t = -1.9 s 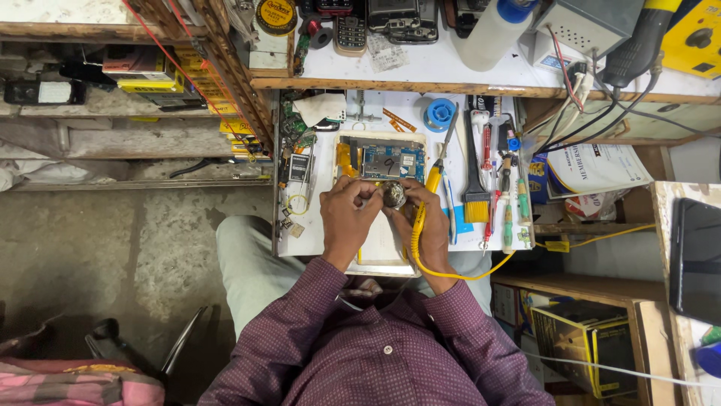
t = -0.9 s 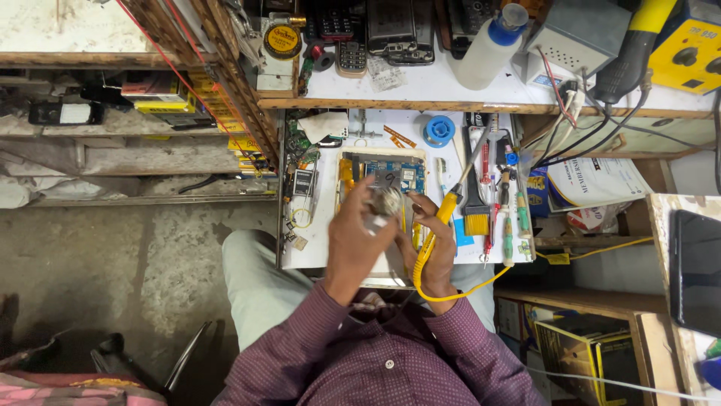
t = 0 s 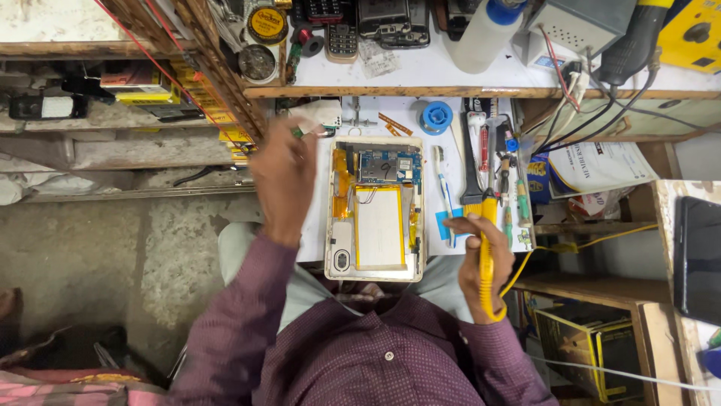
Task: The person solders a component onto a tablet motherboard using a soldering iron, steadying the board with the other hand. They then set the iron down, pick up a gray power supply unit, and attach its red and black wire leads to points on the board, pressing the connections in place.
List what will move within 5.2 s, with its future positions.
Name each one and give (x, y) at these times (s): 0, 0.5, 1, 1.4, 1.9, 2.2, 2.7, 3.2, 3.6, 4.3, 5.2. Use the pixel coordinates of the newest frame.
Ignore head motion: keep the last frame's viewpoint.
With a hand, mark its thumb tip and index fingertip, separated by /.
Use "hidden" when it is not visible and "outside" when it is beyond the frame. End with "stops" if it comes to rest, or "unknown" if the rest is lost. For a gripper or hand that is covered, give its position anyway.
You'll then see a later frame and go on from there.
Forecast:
yellow soldering iron: (489, 214) (487, 220) (467, 214) (455, 224) (454, 227) (451, 227) (453, 226) (454, 227) (466, 231) (450, 243) (448, 240)
left hand: (318, 133)/(308, 127) (374, 203)/(366, 194) (369, 199)/(365, 200) (366, 200)/(364, 200) (367, 203)/(364, 204) (366, 203)/(363, 205) (367, 203)/(364, 205) (369, 203)/(365, 205) stops
right hand: (470, 232)/(472, 213) (490, 228)/(497, 214) (470, 214)/(475, 204) (452, 224)/(462, 219) (452, 227)/(459, 221) (448, 227)/(458, 221) (450, 226)/(459, 221) (452, 228)/(460, 222) (466, 231)/(474, 225) (445, 243)/(456, 239) (443, 240)/(453, 235)

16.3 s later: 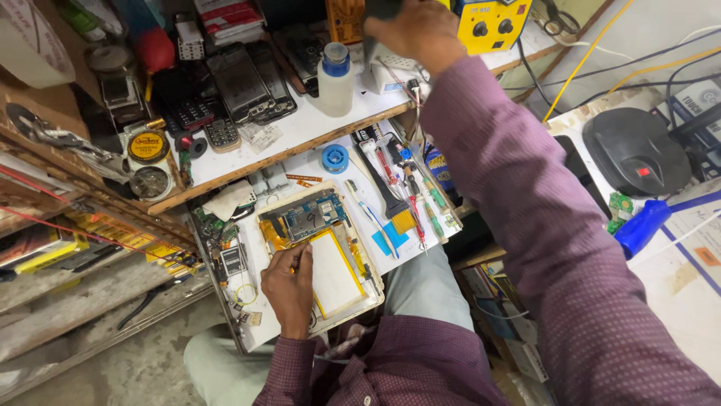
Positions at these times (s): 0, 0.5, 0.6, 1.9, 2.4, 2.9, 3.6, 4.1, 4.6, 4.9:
gray power supply box: hidden (452, 92) (445, 110) (408, 182) (411, 180) (416, 184) (474, 152) (488, 153) (468, 144) (421, 184)
red and black wire leads: hidden hidden hidden hidden hidden hidden hidden hidden (444, 197) (429, 245)
left hand: (310, 248)/(305, 245) (308, 248)/(304, 244) (307, 248)/(304, 244) (305, 249)/(303, 244) (305, 250)/(303, 245) (307, 248)/(304, 245) (347, 231)/(337, 217) (450, 192)/(453, 164) (438, 206)/(439, 198) (417, 260)/(419, 253)

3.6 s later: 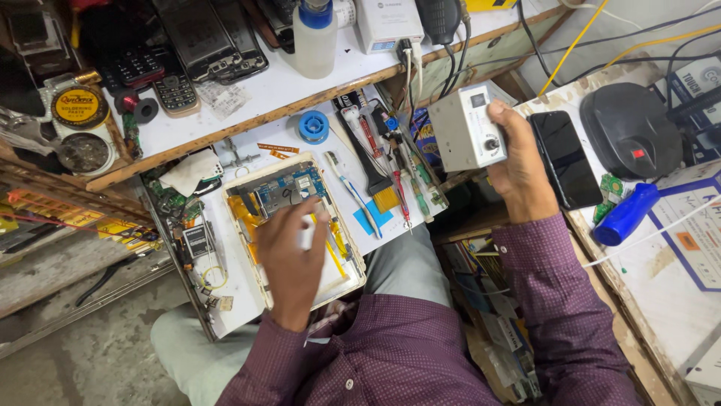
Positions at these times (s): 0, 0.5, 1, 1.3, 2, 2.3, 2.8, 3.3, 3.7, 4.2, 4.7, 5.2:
gray power supply box: (467, 129) (484, 132) (463, 121) (409, 162) (404, 167) stops
red and black wire leads: hidden hidden (434, 179) (415, 230) (403, 231) (399, 226) (394, 224) (392, 229) (395, 223) stops
left hand: (327, 217)/(316, 200) (440, 172)/(445, 142) (428, 189)/(429, 180) (402, 246)/(404, 238) (381, 240)/(378, 236) (381, 237)/(379, 231) (383, 235)/(374, 215) (375, 223)/(379, 224) (387, 224)/(383, 210) (396, 233)/(388, 223) (385, 224)/(386, 218) (388, 228)/(387, 220)
right hand: (496, 110)/(475, 103) (519, 108)/(495, 103) (478, 103)/(466, 88) (408, 164)/(406, 134) (405, 198)/(401, 182) (388, 241)/(384, 231) (390, 234)/(389, 227) (398, 226)/(398, 222) (397, 227)/(397, 225) (398, 221)/(401, 218) (406, 223)/(403, 217) (405, 227)/(402, 220)

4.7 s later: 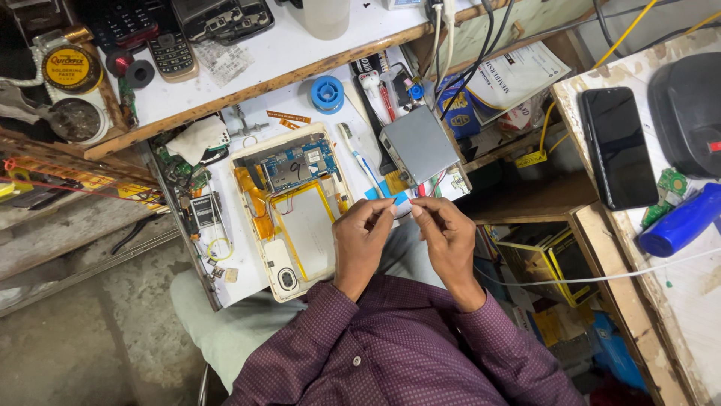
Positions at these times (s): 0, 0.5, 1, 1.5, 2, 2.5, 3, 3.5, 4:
gray power supply box: (420, 144) (420, 144) (420, 144) (420, 144) (420, 144) (420, 144) (418, 147) (413, 148) (403, 153)
red and black wire leads: (408, 203) (407, 206) (407, 206) (406, 208) (407, 206) (411, 197) (457, 174) (467, 165) (447, 211)
left hand: (392, 209)/(393, 202) (395, 213)/(395, 204) (395, 215)/(395, 206) (392, 217)/(391, 209) (396, 216)/(396, 209) (403, 208)/(403, 200) (406, 182)/(378, 135) (424, 181)/(383, 131) (408, 187)/(380, 139)
right hand: (414, 210)/(412, 202) (414, 213)/(411, 205) (413, 212)/(412, 204) (413, 216)/(411, 208) (413, 213)/(411, 208) (418, 209)/(416, 195) (455, 193)/(453, 176) (471, 180)/(465, 163) (463, 217)/(456, 200)

